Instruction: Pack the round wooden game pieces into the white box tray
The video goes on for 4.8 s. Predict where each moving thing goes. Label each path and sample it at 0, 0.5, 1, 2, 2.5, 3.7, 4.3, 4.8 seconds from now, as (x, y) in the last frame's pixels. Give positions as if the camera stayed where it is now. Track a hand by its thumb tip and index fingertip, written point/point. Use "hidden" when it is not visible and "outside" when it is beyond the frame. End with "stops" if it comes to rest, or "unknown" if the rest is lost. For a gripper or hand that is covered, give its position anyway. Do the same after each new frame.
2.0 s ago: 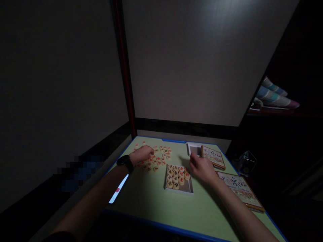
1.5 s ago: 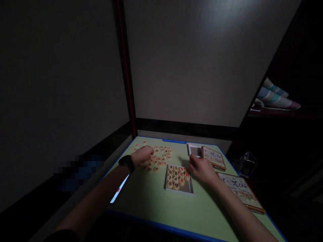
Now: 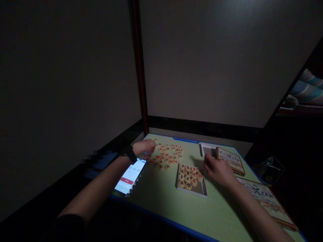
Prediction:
round wooden game piece: hidden hidden hidden hidden (189, 158) (197, 162) (195, 161) (194, 164)
left hand: (146, 156)/(151, 155) (149, 164)/(153, 158) (152, 159)/(152, 158) (155, 156)/(158, 156) (188, 158)/(190, 158) (191, 165)/(194, 161) (197, 168)/(192, 159) (197, 169)/(191, 160)
right hand: (206, 164)/(205, 163) (205, 164)/(205, 163) (205, 164)/(204, 164) (206, 165)/(204, 164) (195, 162)/(196, 156) (195, 162)/(197, 160) (196, 162)/(194, 160) (192, 168)/(191, 163)

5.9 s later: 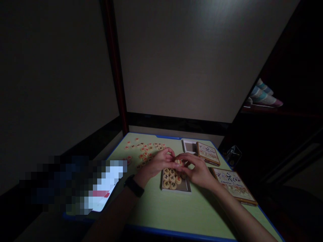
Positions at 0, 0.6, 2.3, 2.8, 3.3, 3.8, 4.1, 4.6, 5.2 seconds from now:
round wooden game piece: (179, 163) (185, 179) (184, 179) hidden hidden hidden hidden hidden hidden
round wooden game piece: (178, 165) (185, 181) hidden hidden hidden hidden hidden hidden hidden
left hand: (181, 168)/(174, 158) (176, 155)/(172, 153) unknown
right hand: (178, 166)/(175, 162) (189, 180)/(181, 174) (175, 162)/(173, 163) unknown

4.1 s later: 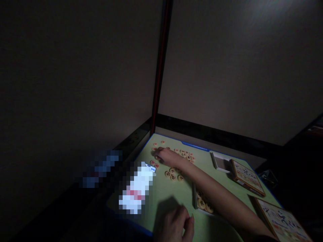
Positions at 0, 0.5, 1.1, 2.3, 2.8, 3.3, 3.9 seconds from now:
round wooden game piece: hidden hidden (173, 157) (227, 179) hidden hidden hidden
round wooden game piece: hidden hidden hidden (214, 176) (221, 181) hidden hidden
left hand: (186, 219)/(188, 226) (186, 218)/(188, 225) (184, 195)/(185, 196) (220, 173)/(214, 175) (229, 183)/(222, 179) (231, 185)/(218, 176) (224, 185)/(216, 176)
right hand: (159, 158)/(155, 160) (154, 163)/(153, 165) (174, 159)/(170, 154) (225, 181)/(223, 175) (222, 185)/(220, 176) (223, 185)/(217, 177) (219, 187)/(216, 178)

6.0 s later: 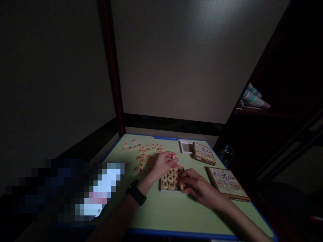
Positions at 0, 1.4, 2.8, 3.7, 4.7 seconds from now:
round wooden game piece: (175, 157) (183, 175) (184, 186) stops
left hand: (180, 159)/(176, 156) (186, 181)/(184, 176) (169, 155)/(173, 153) (138, 150)/(137, 150) (131, 158)/(136, 156)
right hand: (184, 190)/(179, 189) (183, 177)/(177, 174) (187, 197)/(178, 182) (183, 165)/(180, 164) (180, 170)/(176, 170)

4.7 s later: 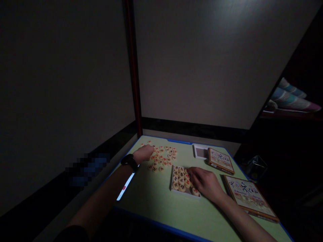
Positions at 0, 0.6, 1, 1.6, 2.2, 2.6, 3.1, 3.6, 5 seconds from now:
round wooden game piece: hidden hidden hidden hidden (192, 165) (193, 166) (190, 170) (191, 174) (188, 188)
left hand: (146, 157)/(151, 155) (149, 159)/(152, 157) (151, 155)/(152, 156) (150, 156)/(154, 156) (193, 171)/(193, 166) (187, 158)/(183, 153) (184, 162)/(186, 161) stops
right hand: (192, 173)/(188, 173) (192, 173)/(188, 172) (192, 173)/(188, 172) (192, 173)/(189, 173) (194, 172)/(192, 164) (196, 168)/(191, 165) (192, 171)/(188, 171) (188, 178)/(190, 176) (183, 201)/(186, 188)

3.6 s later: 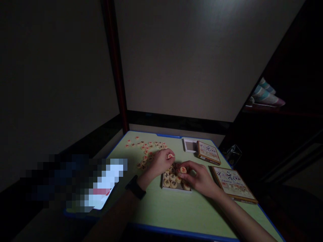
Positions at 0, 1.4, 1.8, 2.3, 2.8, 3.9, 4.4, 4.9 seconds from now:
printed cardboard box lid: (233, 184) (233, 184) (233, 184) (233, 184) (233, 184) (233, 184) (229, 186) (185, 169)
round wooden game piece: (183, 170) (180, 184) (180, 185) (180, 187) hidden hidden hidden hidden
round wooden game piece: (171, 156) (171, 156) (171, 156) (177, 160) (179, 167) (179, 185) stops
left hand: (171, 158)/(175, 157) (172, 158)/(176, 158) (173, 158)/(176, 158) (183, 162)/(181, 158) (186, 176)/(184, 164) (170, 157)/(169, 160) (171, 160)/(169, 164) (166, 152)/(167, 160)
right hand: (179, 174)/(182, 172) (174, 198)/(178, 184) (175, 198)/(177, 184) (183, 170)/(182, 162) (181, 174)/(177, 168) (193, 165)/(193, 165) (217, 186)/(218, 175) (181, 166)/(180, 157)

